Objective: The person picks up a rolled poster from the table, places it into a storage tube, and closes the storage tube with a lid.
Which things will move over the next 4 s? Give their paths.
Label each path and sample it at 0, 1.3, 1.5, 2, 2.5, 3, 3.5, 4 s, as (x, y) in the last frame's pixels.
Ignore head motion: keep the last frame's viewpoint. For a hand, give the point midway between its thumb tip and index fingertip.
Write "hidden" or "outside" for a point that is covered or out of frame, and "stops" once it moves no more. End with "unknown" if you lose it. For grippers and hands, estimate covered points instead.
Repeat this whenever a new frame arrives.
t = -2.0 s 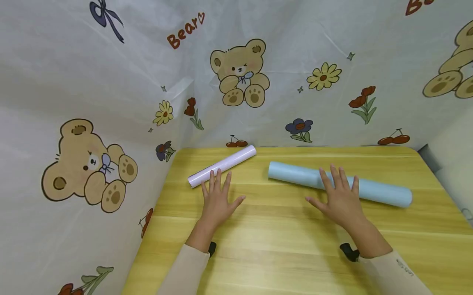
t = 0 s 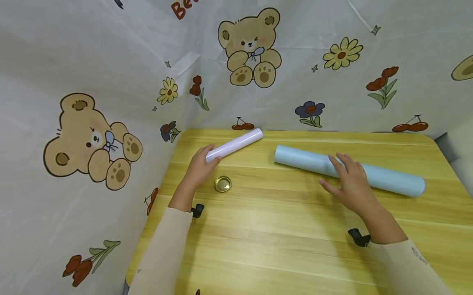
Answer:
rolled pale purple poster: (231, 147) (231, 147) (231, 147) (232, 146) (232, 147) (234, 150) (237, 153) (238, 155)
light blue storage tube: (350, 170) (350, 170) (350, 170) (350, 170) (353, 180) (352, 179) (353, 176) (353, 172)
left hand: (220, 151) (209, 156) (210, 158) (211, 158) (214, 158) (215, 159) (215, 163) (212, 167)
right hand: (329, 169) (334, 171) (334, 172) (334, 172) (336, 175) (336, 175) (340, 173) (343, 172)

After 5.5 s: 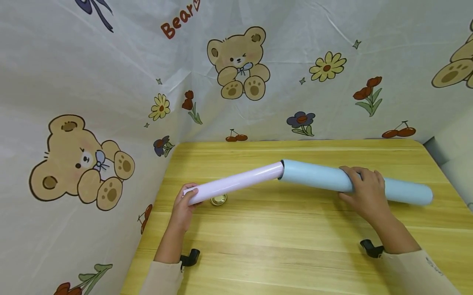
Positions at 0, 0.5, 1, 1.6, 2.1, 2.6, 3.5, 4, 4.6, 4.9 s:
rolled pale purple poster: (234, 183) (235, 186) (235, 183) (237, 184) (238, 185) (238, 185) (240, 186) (242, 186) (245, 188) (246, 189)
light blue storage tube: (357, 183) (359, 183) (359, 183) (359, 184) (358, 187) (355, 187) (353, 188) (352, 188) (349, 189) (348, 188)
left hand: (200, 188) (201, 187) (196, 182) (194, 178) (200, 179) (204, 180) (212, 183) (217, 184) (225, 186) (228, 187)
right hand: (345, 182) (345, 184) (344, 185) (343, 186) (341, 188) (338, 189) (336, 190) (335, 191) (333, 191) (332, 190)

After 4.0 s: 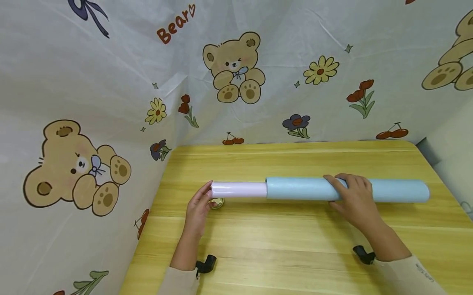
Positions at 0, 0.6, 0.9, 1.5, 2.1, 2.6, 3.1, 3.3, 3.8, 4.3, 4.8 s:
rolled pale purple poster: (239, 189) (242, 191) (243, 192) (245, 193) (247, 193) (247, 194) (248, 196) (249, 195) (250, 195) (252, 197) hidden
light blue storage tube: (347, 189) (345, 190) (343, 189) (341, 189) (340, 190) (338, 191) (336, 191) (336, 190) (334, 191) (333, 192) (330, 192)
left hand: (214, 187) (222, 190) (226, 190) (231, 192) (235, 193) (239, 194) (243, 196) (244, 196) (247, 196) (248, 199) (251, 201)
right hand: (332, 192) (330, 193) (328, 192) (326, 192) (325, 193) stops

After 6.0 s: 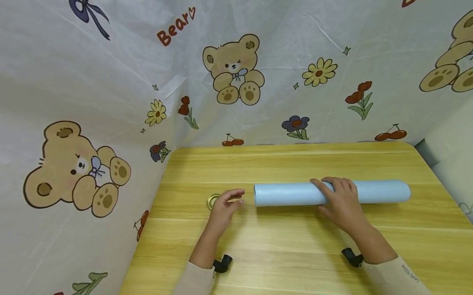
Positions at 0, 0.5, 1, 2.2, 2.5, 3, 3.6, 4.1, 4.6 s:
round gold lid: (214, 202) (214, 202) (214, 202) (217, 201) (218, 200) (226, 197) (236, 198) (242, 196) (247, 197)
left hand: (247, 197) (232, 194) (226, 197) (224, 201) (225, 198) (233, 197) (240, 197) (246, 197) (251, 197)

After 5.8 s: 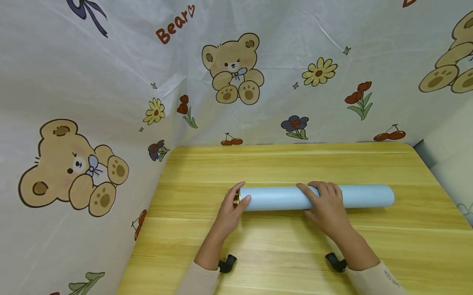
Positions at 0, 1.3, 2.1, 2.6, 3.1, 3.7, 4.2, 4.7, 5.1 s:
light blue storage tube: (317, 197) (309, 204) (307, 200) (292, 200) (283, 198) (286, 199) (280, 197) (279, 195) (277, 193)
left hand: (250, 190) (244, 194) (234, 191) (224, 191) (217, 191) stops
right hand: (305, 200) (289, 208) (288, 204) (301, 193) (340, 182) (357, 186) (350, 188) (345, 186) (343, 185)

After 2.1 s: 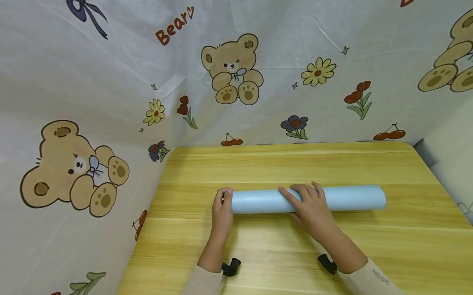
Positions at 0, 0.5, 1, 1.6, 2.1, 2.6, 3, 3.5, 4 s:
light blue storage tube: (307, 200) (292, 199) (283, 198) (286, 199) (280, 197) (279, 195) stops
left hand: (234, 191) (224, 191) (217, 191) stops
right hand: (288, 204) (301, 193) (339, 182) (357, 185) (350, 187) (345, 186) (343, 184) unknown

